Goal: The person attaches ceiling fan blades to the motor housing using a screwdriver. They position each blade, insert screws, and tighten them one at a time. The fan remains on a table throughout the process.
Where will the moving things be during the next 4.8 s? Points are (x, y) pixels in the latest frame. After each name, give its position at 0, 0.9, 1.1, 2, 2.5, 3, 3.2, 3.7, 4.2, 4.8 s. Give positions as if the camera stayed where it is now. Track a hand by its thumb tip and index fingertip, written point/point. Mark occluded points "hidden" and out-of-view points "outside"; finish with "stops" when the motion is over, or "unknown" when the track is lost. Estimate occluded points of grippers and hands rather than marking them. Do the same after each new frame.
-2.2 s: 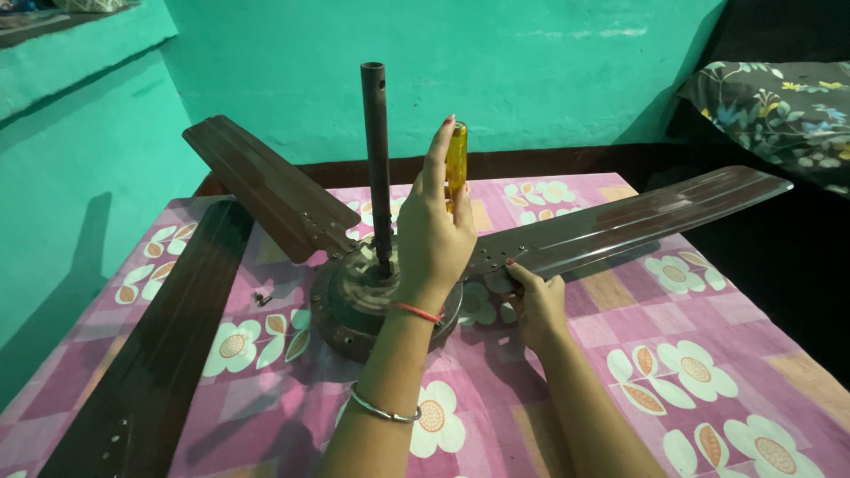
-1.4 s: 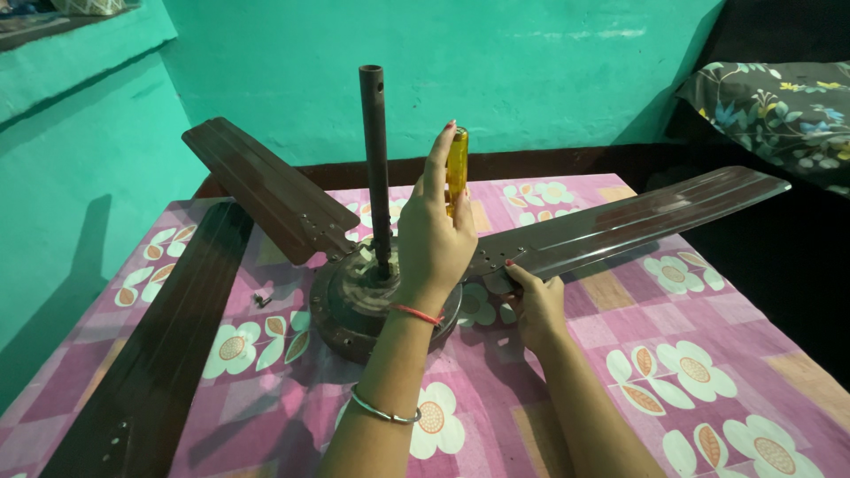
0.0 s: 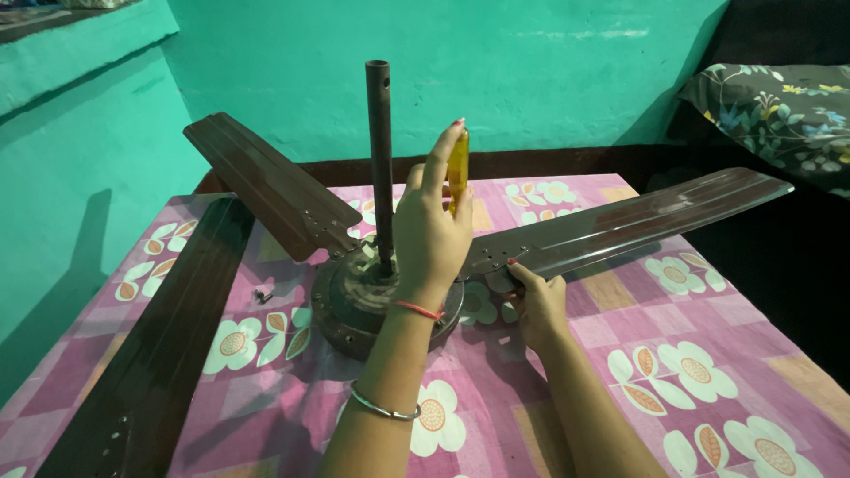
yellow-handled screwdriver: (456, 197) (456, 195) (455, 195) (449, 191) (454, 191) (444, 200) (409, 191) (454, 225) (452, 225) (437, 225)
left hand: (470, 189)/(455, 125) (474, 190)/(457, 125) (473, 187)/(454, 124) (466, 186)/(445, 121) (465, 185)/(450, 117) (455, 194)/(428, 127) (419, 189)/(377, 113) (462, 224)/(456, 151) (460, 221)/(453, 150) (456, 219)/(436, 154)

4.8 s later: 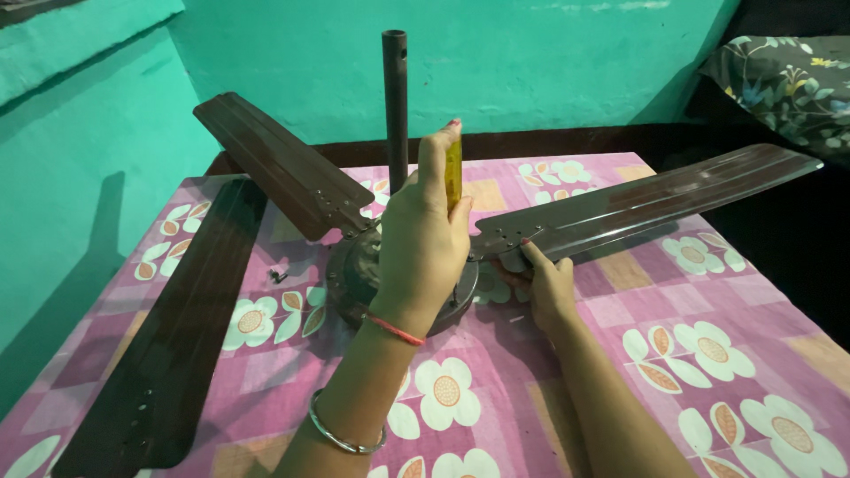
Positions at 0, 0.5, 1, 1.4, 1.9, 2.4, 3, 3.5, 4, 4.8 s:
yellow-handled screwdriver: (453, 199) (445, 209) (466, 206) (462, 206) (459, 208) (471, 207) (465, 228) (454, 229) (478, 190) (496, 194)
left hand: (472, 193)/(453, 126) (470, 195)/(444, 136) (491, 208)/(479, 116) (485, 206)/(471, 121) (474, 213)/(469, 132) (499, 208)/(489, 130) (499, 155)/(486, 160) (439, 123)/(448, 185) (500, 141)/(501, 192) (530, 160)/(517, 124)
right hand: (525, 240)/(513, 243) (526, 240)/(516, 242) (526, 240)/(518, 239) (524, 242)/(515, 242) (524, 242)/(513, 243) (519, 242)/(513, 242) (468, 291)/(480, 299) (458, 315)/(452, 297) (461, 314)/(460, 304) (460, 310)/(455, 298)

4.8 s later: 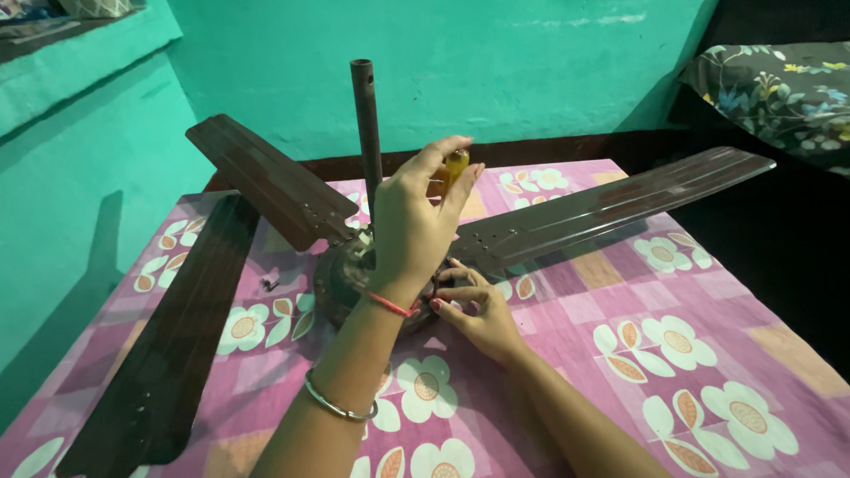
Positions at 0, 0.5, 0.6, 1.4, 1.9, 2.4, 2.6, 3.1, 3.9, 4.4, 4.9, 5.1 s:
yellow-handled screwdriver: (452, 197) (440, 202) (420, 192) (415, 369) (407, 367) stops
left hand: (483, 166)/(470, 135) (468, 178)/(455, 127) (446, 161)/(420, 107) (464, 357)/(444, 349) (368, 281)/(351, 256) (368, 280)/(355, 259) (371, 282)/(354, 262) (372, 340)/(350, 268) (383, 341)/(356, 279) (391, 341)/(362, 279) (388, 337)/(360, 279) (395, 336)/(361, 280)
right hand: (437, 307)/(432, 297) (437, 308)/(432, 299) (443, 300)/(435, 292) (457, 292)/(448, 278) (419, 331)/(418, 299) (425, 326)/(410, 304) (425, 326)/(414, 302) (427, 323)/(416, 300) (432, 323)/(422, 301) (437, 316)/(426, 300) (433, 322)/(420, 303) (437, 316)/(425, 297)

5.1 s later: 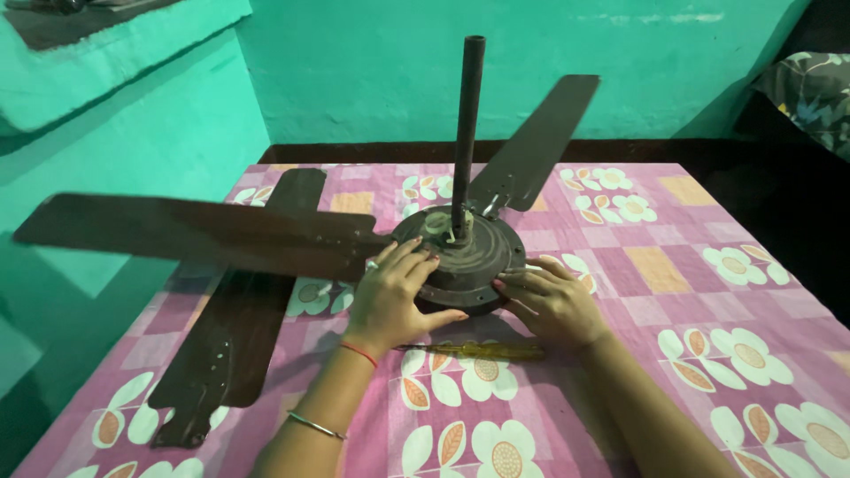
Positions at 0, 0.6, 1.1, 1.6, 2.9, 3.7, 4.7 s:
dark brown fan blade: (254, 289) (254, 289) (254, 289) (254, 289) (254, 289) (234, 275) (204, 272)
left hand: (463, 317)/(434, 259) (463, 313)/(432, 261) (481, 310)/(449, 263) (490, 310)/(454, 265) (449, 289)/(408, 302) (273, 285)/(249, 283) (226, 329)/(176, 342)
right hand: (504, 302)/(496, 282) (496, 308)/(488, 290) (509, 303)/(504, 283) (507, 298)/(500, 281) (515, 259)/(506, 258) (398, 257)/(396, 241) (274, 335)/(257, 312)

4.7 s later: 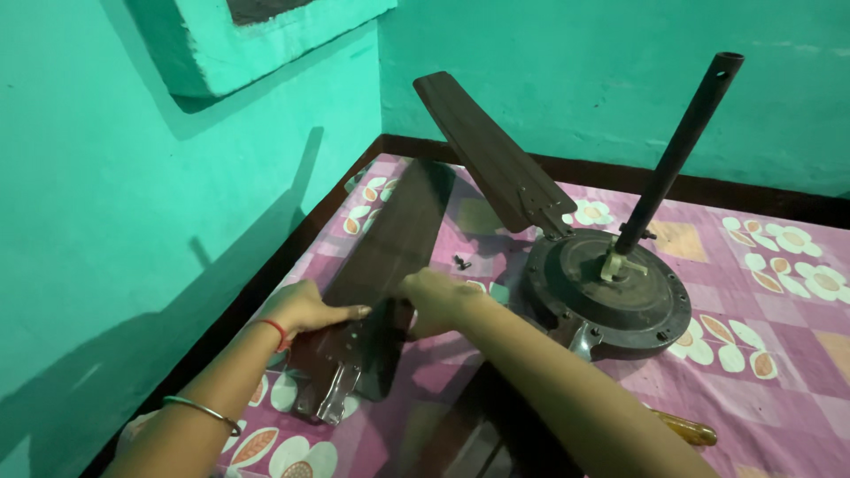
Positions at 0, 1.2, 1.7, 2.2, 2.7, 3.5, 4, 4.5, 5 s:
dark brown fan blade: (385, 266) (309, 239) (715, 47) outside outside outside outside outside outside
left hand: (363, 316)/(313, 316) (289, 247)/(203, 242) (423, 129)/(295, 68) outside (840, 298)/outside (843, 346)/(827, 295) (696, 232)/(651, 198) (676, 221)/(666, 215) (670, 219)/(668, 206)
right hand: (415, 336)/(399, 308) (421, 243)/(354, 193) (534, 138)/outside outside outside (804, 382)/(803, 318) outside/(822, 338) outside/(793, 359) (692, 301)/(669, 315)

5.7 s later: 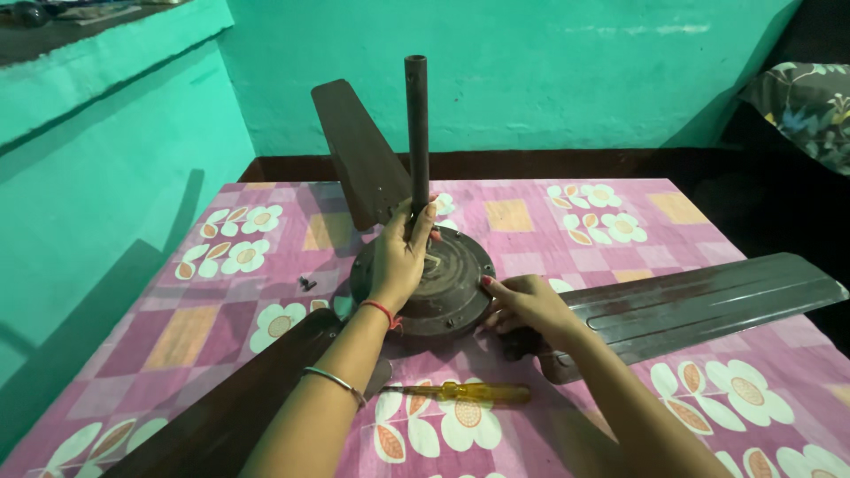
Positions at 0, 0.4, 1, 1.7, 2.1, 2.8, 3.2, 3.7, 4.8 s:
dark brown fan blade: (675, 313) (671, 307) (661, 296) (669, 300) (671, 296) (663, 285) (663, 284) (662, 284) (652, 296)
left hand: (433, 210)/(437, 196) (460, 243)/(412, 218) (481, 280)/(474, 261) (496, 304)/(481, 265) (492, 300)/(495, 268) (493, 302)/(499, 273) (493, 302)/(499, 272) (493, 305)/(500, 274) (369, 232)/(356, 232)
right hand: (489, 282)/(485, 295) (526, 367)/(502, 303) (512, 308)/(506, 250) (504, 283)/(499, 247) (546, 335)/(540, 247) (617, 311)/(583, 268) (620, 312)/(587, 265) (611, 311)/(593, 265) (413, 269)/(393, 218)

